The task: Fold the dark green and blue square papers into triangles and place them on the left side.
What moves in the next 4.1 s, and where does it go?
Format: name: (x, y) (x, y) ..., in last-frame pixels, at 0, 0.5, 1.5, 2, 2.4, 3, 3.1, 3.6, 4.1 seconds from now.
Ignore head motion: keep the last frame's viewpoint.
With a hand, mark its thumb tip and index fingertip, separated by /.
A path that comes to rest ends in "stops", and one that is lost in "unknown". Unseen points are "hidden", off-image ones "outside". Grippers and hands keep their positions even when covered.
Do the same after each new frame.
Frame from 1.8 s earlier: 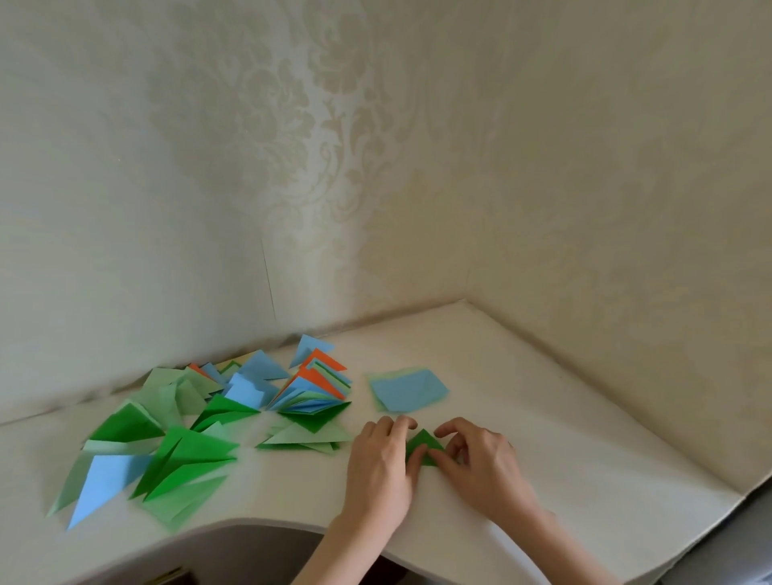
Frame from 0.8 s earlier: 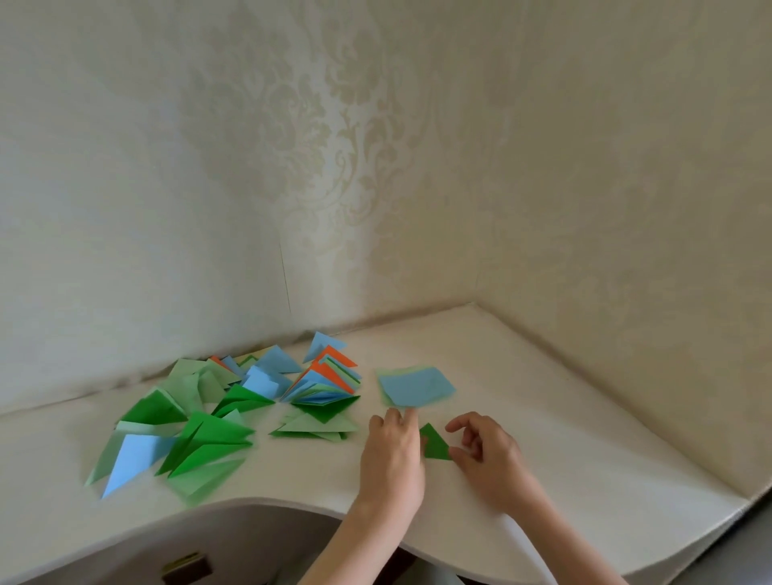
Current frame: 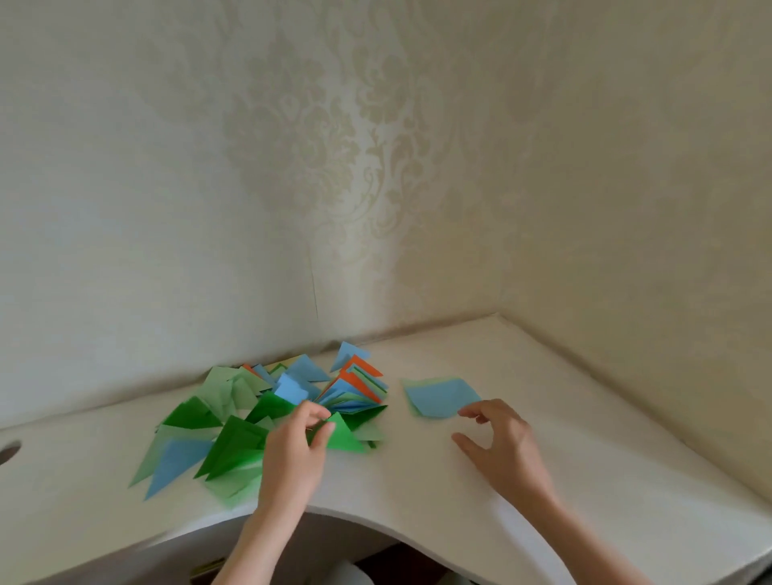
dark green paper: (339, 435) (326, 445) (321, 438) stops
blue paper: (443, 398) (438, 397) (474, 436) (481, 436) (477, 436) (472, 439) stops
left hand: (332, 425)/(330, 419) (320, 442)/(317, 431) (443, 463)/(443, 444) (462, 450)/(458, 451) (466, 448)/(463, 445) (453, 446)/(462, 442) (447, 443)/(459, 440) (446, 467)/(463, 438) (451, 458)/(453, 462)
right hand: (456, 439)/(459, 417) (424, 416)/(430, 402) (472, 463)/(473, 464) (472, 455)/(475, 459) (465, 461)/(474, 443) (478, 465)/(472, 447) (481, 462)/(471, 446) (468, 446)/(472, 451) (487, 466)/(485, 465)

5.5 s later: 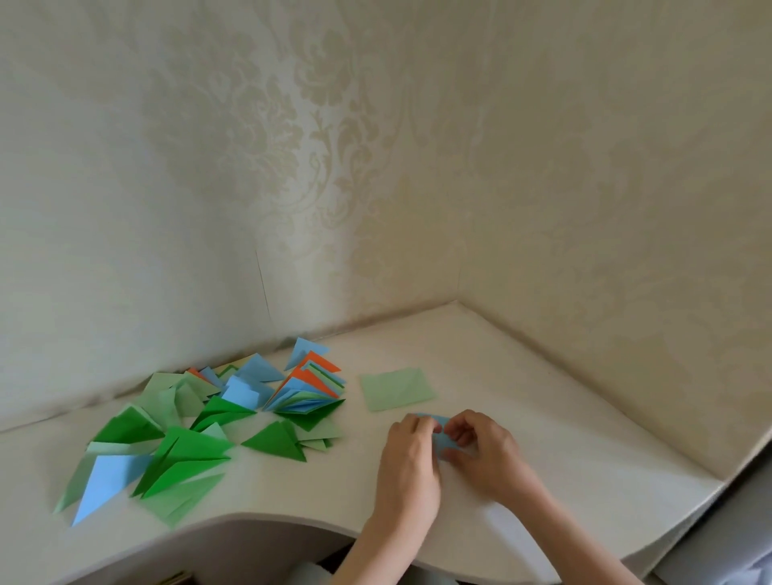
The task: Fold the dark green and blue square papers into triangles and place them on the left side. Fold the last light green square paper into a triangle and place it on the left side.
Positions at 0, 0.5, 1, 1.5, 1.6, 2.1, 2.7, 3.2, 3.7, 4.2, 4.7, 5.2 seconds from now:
blue paper: (440, 438) (442, 447) (406, 447) (402, 440) (403, 440) (402, 447) (405, 445) (403, 444) (362, 435) (284, 447) (282, 444) (280, 441)
light green paper: (396, 388) (396, 388) (396, 388) (396, 388) (396, 388) (396, 388) (396, 388) (396, 388) (396, 388) (391, 394) (404, 397) (437, 414)
left hand: (426, 456)/(438, 433) (462, 467)/(440, 445) (384, 458)/(390, 457) (406, 442)/(397, 431) (408, 443)/(397, 433) (374, 447)/(384, 437) (390, 442)/(393, 430) (406, 437)/(391, 420) (357, 432)/(353, 420) (282, 449)/(276, 434) (307, 436)/(308, 435) (419, 438)/(426, 432)
right hand: (442, 453)/(446, 435) (518, 458)/(468, 422) (432, 460)/(417, 443) (413, 437)/(415, 431) (411, 436)/(414, 430) (418, 453)/(421, 437) (414, 456)/(418, 436) (415, 456)/(421, 436) (402, 425)/(408, 399) (373, 414)/(390, 387) (398, 420)/(399, 423) (432, 446)/(433, 443)

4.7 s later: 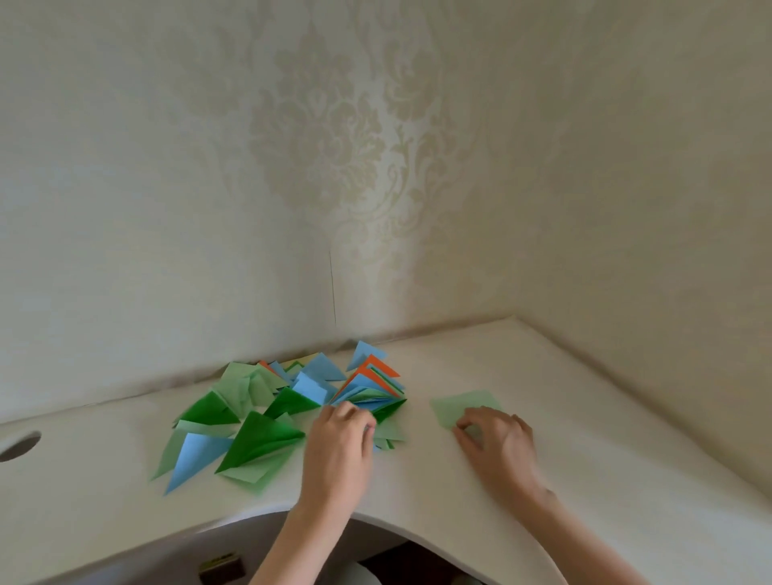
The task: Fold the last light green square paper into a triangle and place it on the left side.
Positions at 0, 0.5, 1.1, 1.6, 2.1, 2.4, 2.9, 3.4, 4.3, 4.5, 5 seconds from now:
light green paper: (464, 409) (502, 430) (501, 430) (501, 434) (498, 439) (502, 447) (507, 444) (501, 443) (512, 459) (489, 474) (472, 458)
left hand: (370, 436)/(373, 435) (482, 452)/(490, 447) (492, 447)/(492, 445) (474, 445)/(487, 438) (470, 452)/(483, 439) (475, 459)/(481, 461) (487, 442)/(489, 442) (496, 446)/(486, 426) (513, 472)/(506, 454) (514, 505)/(495, 463) (467, 464)/(453, 464)
right hand: (459, 432)/(460, 434) (496, 461)/(496, 459) (488, 455)/(502, 448) (497, 458)/(496, 448) (509, 452)/(508, 459) (516, 472)/(517, 461) (512, 461)/(521, 472) (504, 469)/(524, 451) (573, 491)/(519, 433) (549, 495)/(494, 441) (491, 483)/(484, 455)

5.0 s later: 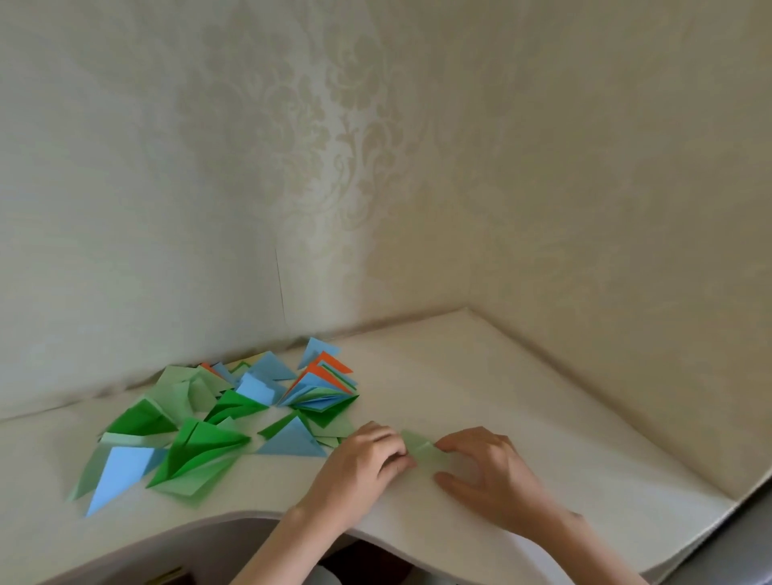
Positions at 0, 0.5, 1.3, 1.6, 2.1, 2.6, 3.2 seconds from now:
light green paper: (421, 451) (412, 432) (412, 439) (415, 436) (411, 439) (396, 436) (296, 440)
left hand: (416, 457)/(403, 458) (404, 435)/(399, 426) (395, 428)/(399, 424) (414, 433)/(405, 420) (385, 435)/(394, 419) (386, 434)/(383, 433) (280, 445)/(286, 420)
right hand: (438, 474)/(433, 447) (418, 444)/(442, 451) (430, 449)/(437, 439) (426, 442)/(437, 436) (431, 451)/(436, 438) (408, 447)/(418, 451) (314, 434)/(326, 438)

